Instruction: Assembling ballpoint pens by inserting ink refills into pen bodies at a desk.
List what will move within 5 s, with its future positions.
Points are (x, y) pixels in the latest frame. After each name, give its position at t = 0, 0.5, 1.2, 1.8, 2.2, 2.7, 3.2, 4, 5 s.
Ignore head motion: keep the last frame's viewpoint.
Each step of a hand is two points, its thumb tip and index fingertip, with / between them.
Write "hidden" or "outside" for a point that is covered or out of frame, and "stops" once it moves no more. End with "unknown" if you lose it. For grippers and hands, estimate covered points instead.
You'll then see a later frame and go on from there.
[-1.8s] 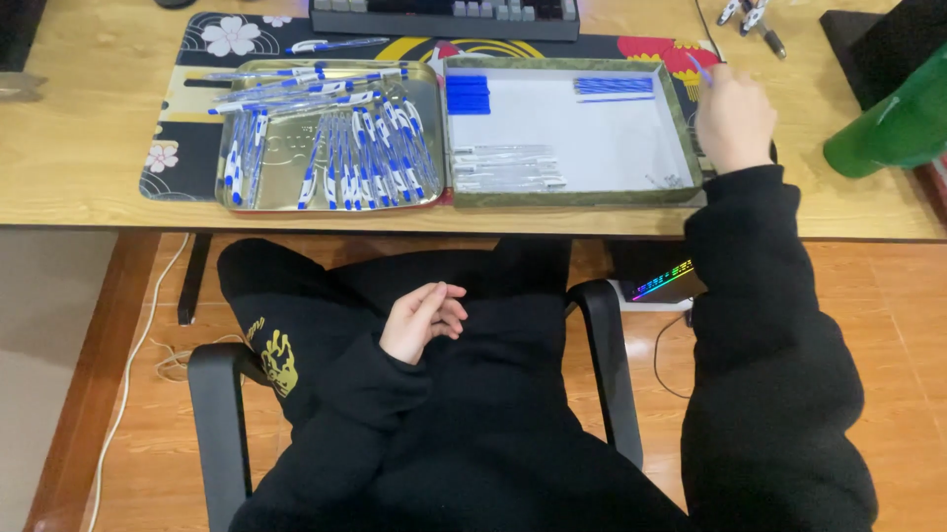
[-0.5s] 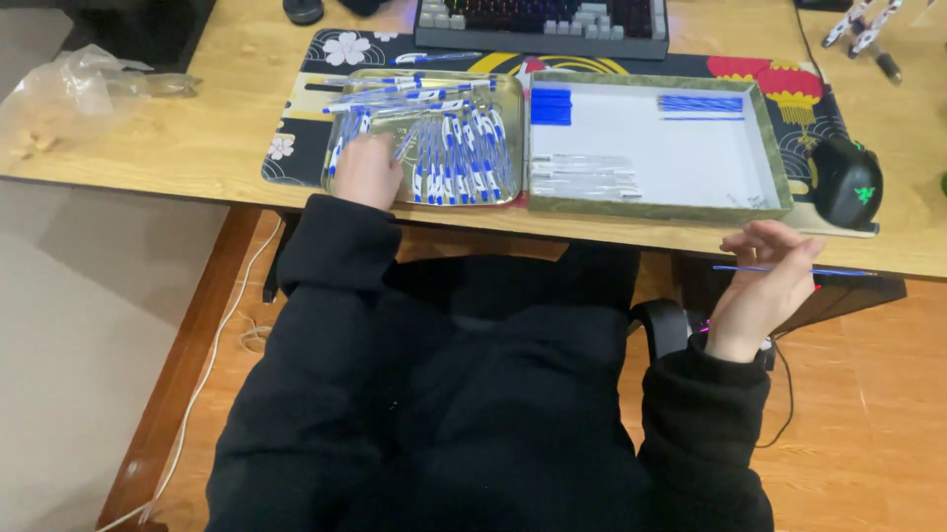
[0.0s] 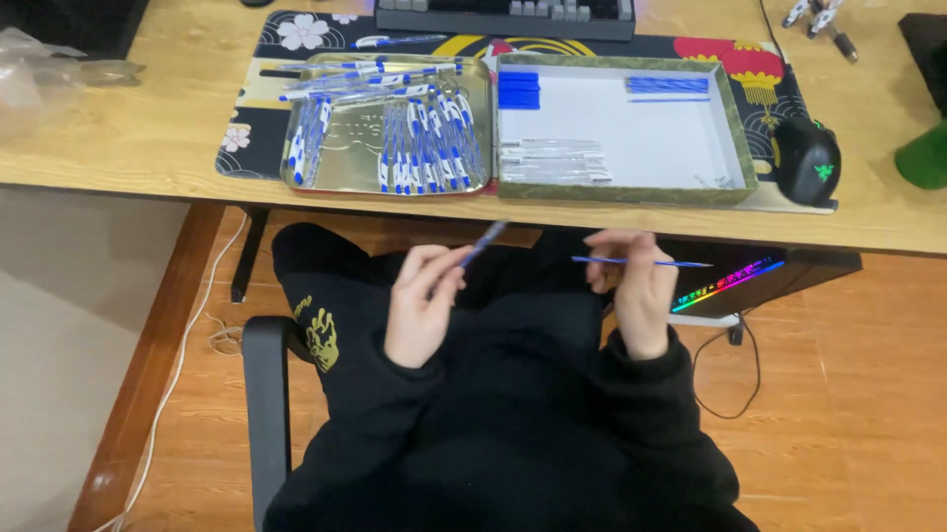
thin blue ink refill: (641, 262) (576, 273) (559, 282) (817, 139) (836, 141) (580, 265) (530, 292) (530, 270) (593, 71)
clear pen with white clip: (476, 250) (496, 285) (469, 279) (463, 286) (461, 285) (460, 272) (477, 273) (484, 289) (493, 280)
left hand: (453, 270)/(465, 247) (495, 298)/(491, 268) (471, 268)/(461, 266) (468, 268)/(461, 265) (465, 267)/(464, 263) (462, 263)/(471, 253) (477, 273)/(478, 260) (489, 285)/(482, 268) (494, 291)/(498, 280)
right hand: (654, 232)/(590, 241) (548, 242)/(521, 249) (538, 259)/(517, 246) (825, 118)/(811, 118) (836, 110)/(821, 104) (544, 256)/(535, 239) (486, 280)/(477, 275) (503, 266)/(488, 273) (565, 89)/(558, 84)

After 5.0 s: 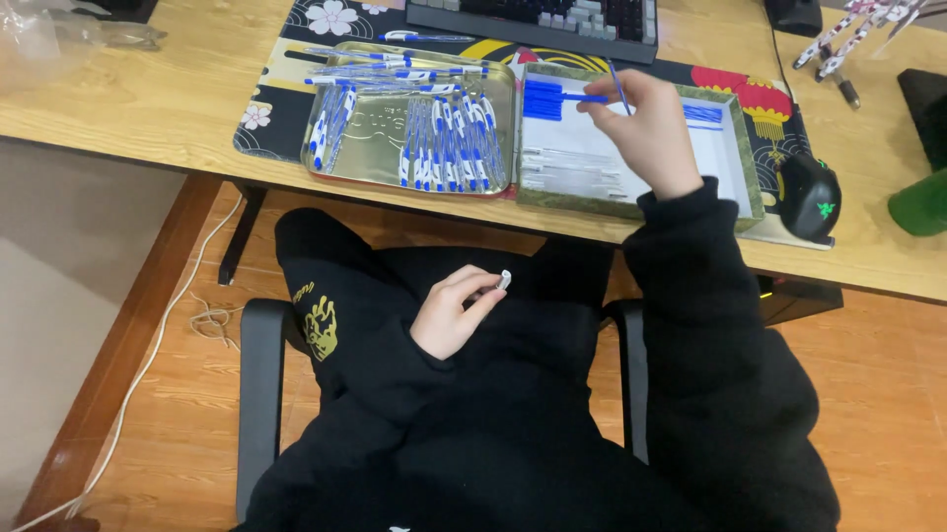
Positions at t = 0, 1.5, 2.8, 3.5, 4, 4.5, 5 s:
thin blue ink refill: (620, 89) (558, 222) (547, 198) (738, 156) (632, 174) (587, 216) (544, 257)
clear pen with white clip: (499, 284) (511, 220) (565, 171) hidden hidden hidden hidden
blue plastic pen plunger: (583, 99) (540, 125) stops
second thin blue ink refill: hidden (492, 271) (497, 239) (504, 242) (602, 166) (660, 124) (681, 112)
left hand: (501, 294)/(505, 283) (492, 285)/(500, 282) (489, 277)/(495, 278) (494, 282)/(501, 279) (542, 290)/(550, 261) (512, 295)/(528, 297) (516, 301)/(522, 273)
right hand: (591, 104)/(584, 98) (505, 222)/(508, 208) (519, 200)/(506, 193) (727, 179)/(741, 182) (610, 177)/(600, 162) (672, 130)/(669, 133) (563, 259)/(566, 273)

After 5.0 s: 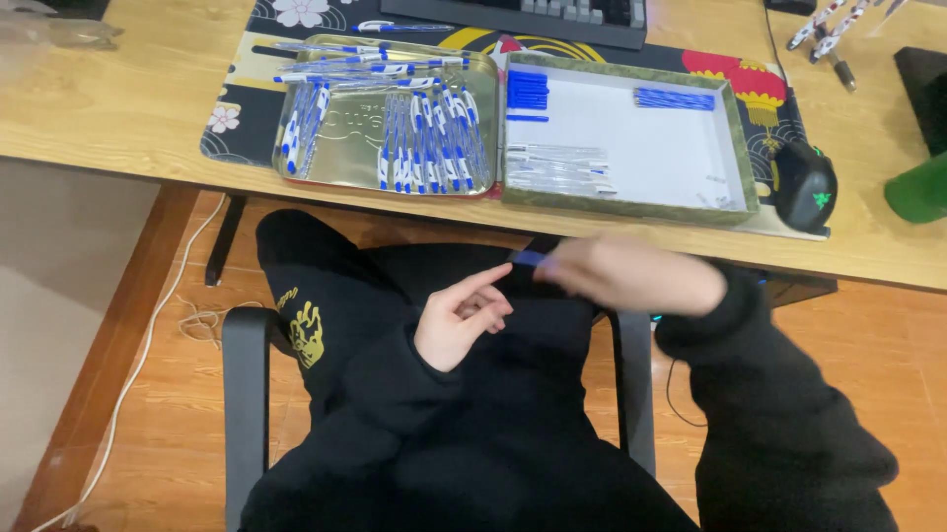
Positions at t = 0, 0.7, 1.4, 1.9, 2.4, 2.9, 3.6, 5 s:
thin blue ink refill: (533, 260) (454, 304) (456, 308) (437, 323) (456, 296) stops
black computer mouse: (803, 185) (790, 165) (766, 157) (774, 151) (775, 164) (764, 150) (776, 161) (766, 172)
left hand: (505, 305)/(510, 276) (430, 261)/(449, 283) (432, 264)/(452, 283) (434, 264)/(454, 282) (424, 261)/(445, 270) stops
right hand: (552, 263)/(556, 276) (772, 169)/(809, 140) (754, 165)/(778, 134) (760, 162)/(790, 119) (767, 175)/(787, 148) (752, 156)/(773, 128) (766, 170)/(785, 146) (758, 182)/(775, 152)

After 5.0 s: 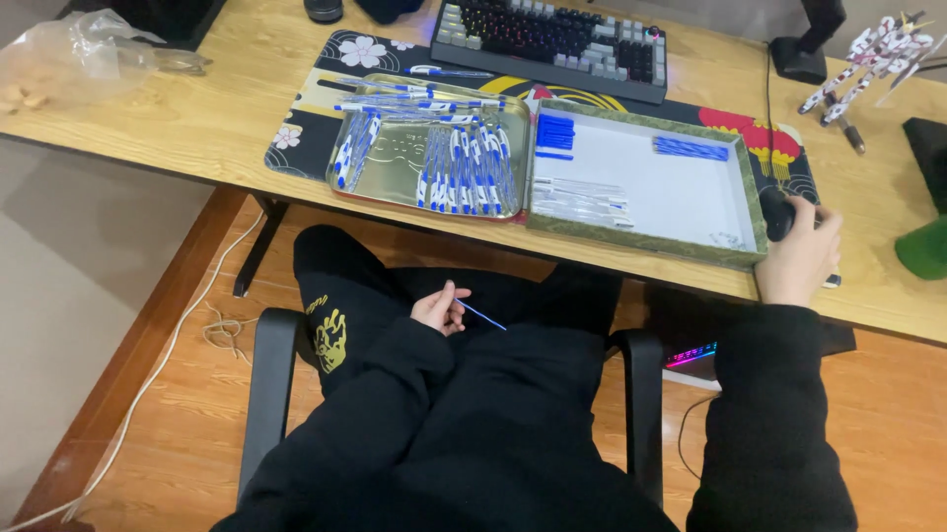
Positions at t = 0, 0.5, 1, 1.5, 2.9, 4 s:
thin blue ink refill: (479, 313) (479, 311) (482, 314) (479, 314) (483, 312) (500, 303)
black computer mouse: (780, 216) (786, 217) (790, 207) (782, 191) (781, 199) (785, 216)
left hand: (452, 281)/(469, 290) (452, 280)/(470, 289) (453, 281)/(471, 290) (453, 283)/(469, 291) (456, 284)/(471, 291) (482, 271)/(498, 284)
right hand: (773, 226)/(790, 199) (777, 223)/(794, 204) (783, 209)/(801, 192) (775, 194)/(796, 171) (775, 204)/(792, 181) (835, 206)/(837, 192)

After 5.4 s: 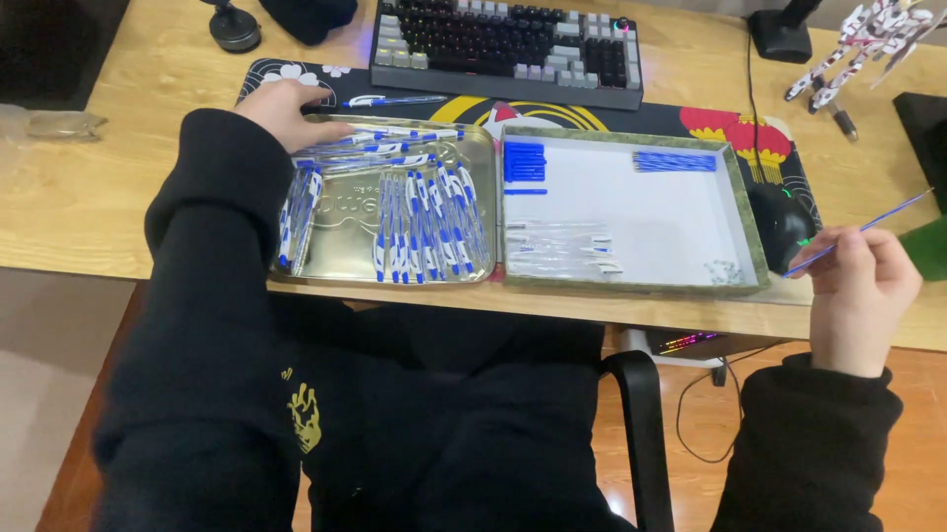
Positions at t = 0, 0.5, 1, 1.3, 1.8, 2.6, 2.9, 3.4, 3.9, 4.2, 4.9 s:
thin blue ink refill: (858, 232) (906, 299) (885, 300) (887, 303) (735, 341) (514, 442) (511, 432) (504, 430) (529, 391) (549, 379) (632, 321)
second clear pen with white clip: (395, 100) (395, 100) (400, 99) (419, 89) (456, 303) (452, 381) (450, 379) (449, 371) (471, 393) (480, 389) (511, 428)
second blue plastic pen plunger: hidden hidden hidden hidden hidden hidden hidden hidden hidden (492, 400) (571, 348)
left hand: (353, 127)/(327, 95) (351, 127)/(340, 112) (383, 102)/(376, 99) (397, 94)/(389, 89) (444, 300)/(440, 278) (441, 365)/(437, 351) (441, 366)/(433, 350) (449, 364)/(438, 341) (485, 392)/(478, 377) (499, 401)/(491, 385) (517, 434)/(528, 423)
right hand: (844, 234)/(821, 250) (923, 286)/(902, 296) (906, 288)/(889, 300) (895, 290)/(872, 304) (711, 334)/(711, 326) (490, 425)/(476, 423) (490, 416)/(480, 412) (480, 414)/(467, 406) (514, 391)/(494, 387) (526, 393)/(506, 374) (588, 313)/(582, 315)

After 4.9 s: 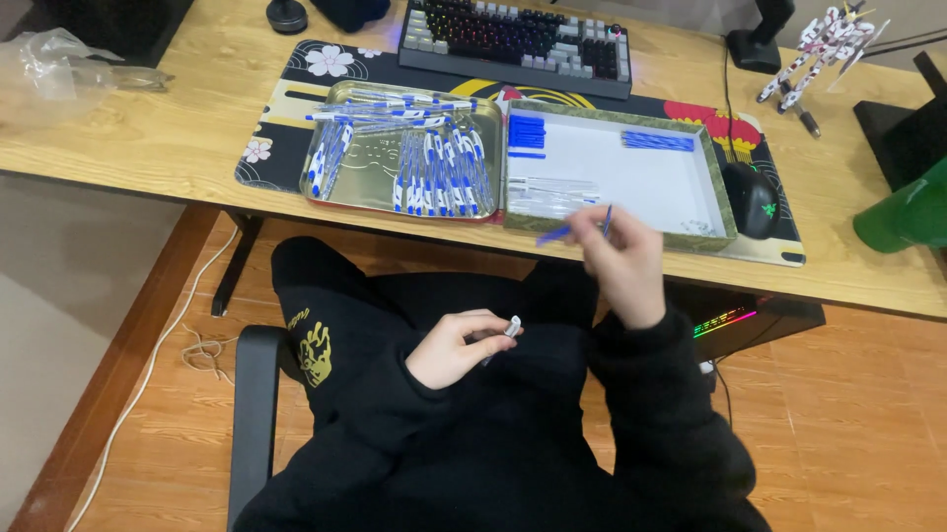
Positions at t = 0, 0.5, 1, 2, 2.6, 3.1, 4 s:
thin blue ink refill: (607, 223) hidden hidden (520, 284) (508, 256) (642, 103) (550, 189)
second clear pen with white clip: (505, 337) (496, 326) (475, 295) (480, 290) (467, 264) (580, 117) (555, 204)
second blue plastic pen plunger: (556, 235) (528, 153) stops
left hand: (510, 338)/(519, 331) (507, 333)/(513, 326) (481, 309)/(484, 279) (429, 274)/(438, 270) (458, 295)/(468, 292) (461, 295)/(471, 294) (453, 285)/(463, 285)
right hand: (571, 218)/(566, 221) (540, 160)/(537, 155) (540, 147)/(538, 149) (506, 289)/(490, 272) (464, 260)/(465, 251) (579, 110)/(580, 102) (535, 209)/(534, 202)

